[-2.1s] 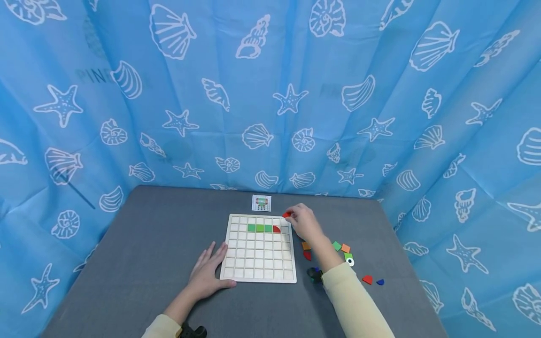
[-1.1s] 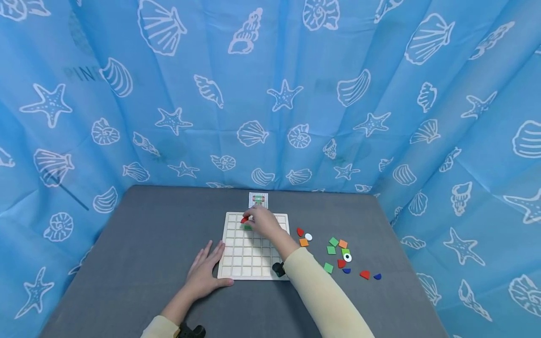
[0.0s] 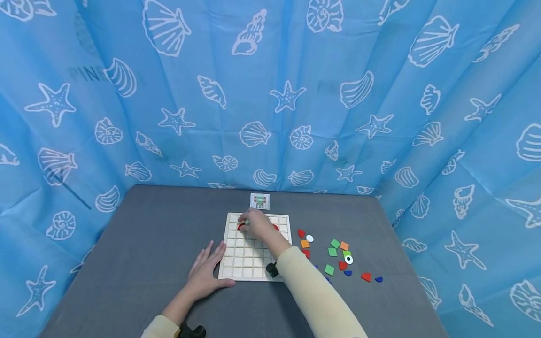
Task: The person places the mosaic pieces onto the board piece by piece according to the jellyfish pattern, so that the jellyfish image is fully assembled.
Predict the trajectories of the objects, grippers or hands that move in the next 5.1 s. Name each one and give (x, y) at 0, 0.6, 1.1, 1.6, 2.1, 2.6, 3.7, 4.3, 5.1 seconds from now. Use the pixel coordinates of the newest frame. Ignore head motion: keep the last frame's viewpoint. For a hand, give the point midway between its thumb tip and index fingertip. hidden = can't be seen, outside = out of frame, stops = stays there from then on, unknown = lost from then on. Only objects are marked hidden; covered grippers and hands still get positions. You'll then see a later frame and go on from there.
orange square mosaic piece: (305, 244) (305, 244) (305, 244) (305, 244) (305, 244) (304, 244) (287, 233) (276, 235) (276, 235)
right hand: (245, 226) (257, 221) (275, 229) (301, 234) (310, 244) (310, 246) (291, 235) (280, 235) (281, 234)

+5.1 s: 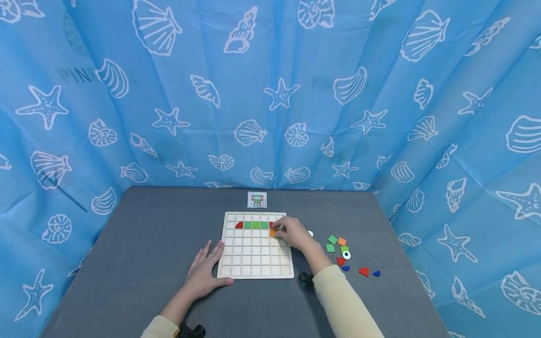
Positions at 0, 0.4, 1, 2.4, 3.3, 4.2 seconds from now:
red quarter-circle mosaic piece: (299, 230) (299, 230) (299, 229) (297, 233) (277, 237) (274, 240)
right hand: (279, 231) (301, 228) (305, 229) (300, 236) (280, 240) (276, 241)

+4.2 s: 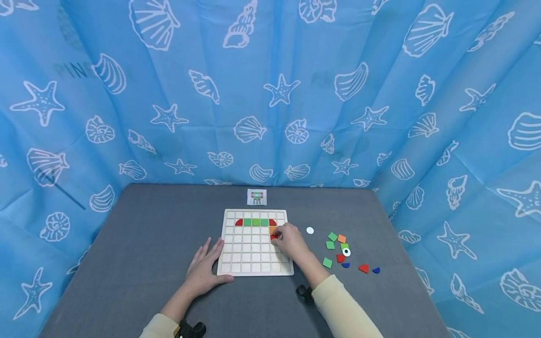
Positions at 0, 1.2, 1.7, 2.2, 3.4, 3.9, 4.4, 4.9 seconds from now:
green square mosaic piece: (330, 245) (330, 245) (330, 245) (330, 246) (288, 234) (273, 234) (265, 238) (264, 239)
right hand: (276, 239) (316, 240) (331, 247) (335, 247) (292, 235) (277, 235) (269, 239) (269, 239)

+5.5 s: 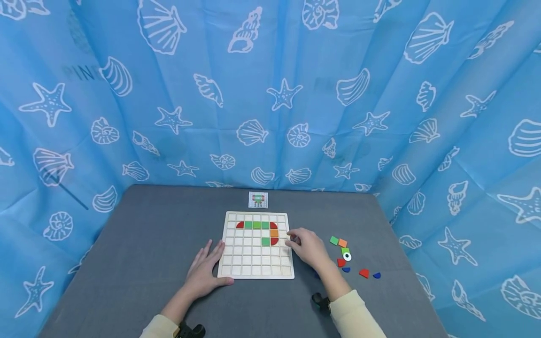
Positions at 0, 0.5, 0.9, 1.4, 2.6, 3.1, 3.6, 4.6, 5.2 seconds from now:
lime green square mosaic piece: (345, 251) (345, 251) (345, 251) (344, 251) (317, 241) (295, 235) (275, 236) (256, 241) (256, 242)
right hand: (291, 240) (314, 241) (340, 243) (350, 255) (323, 243) (299, 237) (279, 237) (260, 242) (260, 243)

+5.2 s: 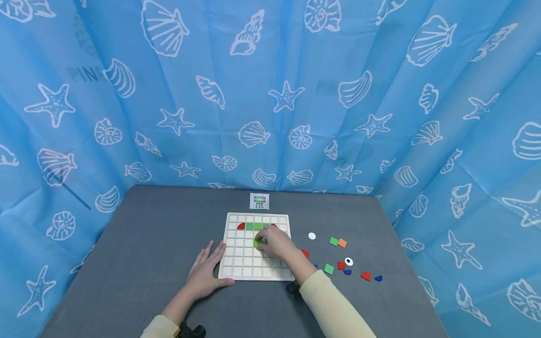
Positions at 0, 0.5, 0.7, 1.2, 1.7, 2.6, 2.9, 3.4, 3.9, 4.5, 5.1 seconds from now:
green square mosaic piece: (335, 241) (335, 241) (335, 241) (334, 241) (334, 240) (326, 238) (318, 236) (301, 235) (284, 236) (267, 237) (250, 241)
right hand: (261, 244) (272, 241) (283, 240) (309, 238) (335, 238) (332, 240) (323, 238) (306, 237) (288, 238) (271, 238) (254, 242)

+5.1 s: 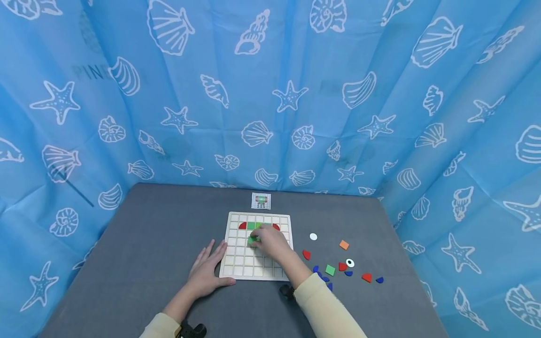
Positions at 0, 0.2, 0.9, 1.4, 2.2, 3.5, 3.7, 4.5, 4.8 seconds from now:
red quarter-circle mosaic piece: (307, 254) (307, 254) (307, 254) (306, 254) (306, 253) (294, 244) (287, 242) (263, 239) (254, 239)
right hand: (256, 241) (255, 243) (257, 242) (274, 244) (312, 250) (297, 247) (291, 244) (267, 241) (257, 240)

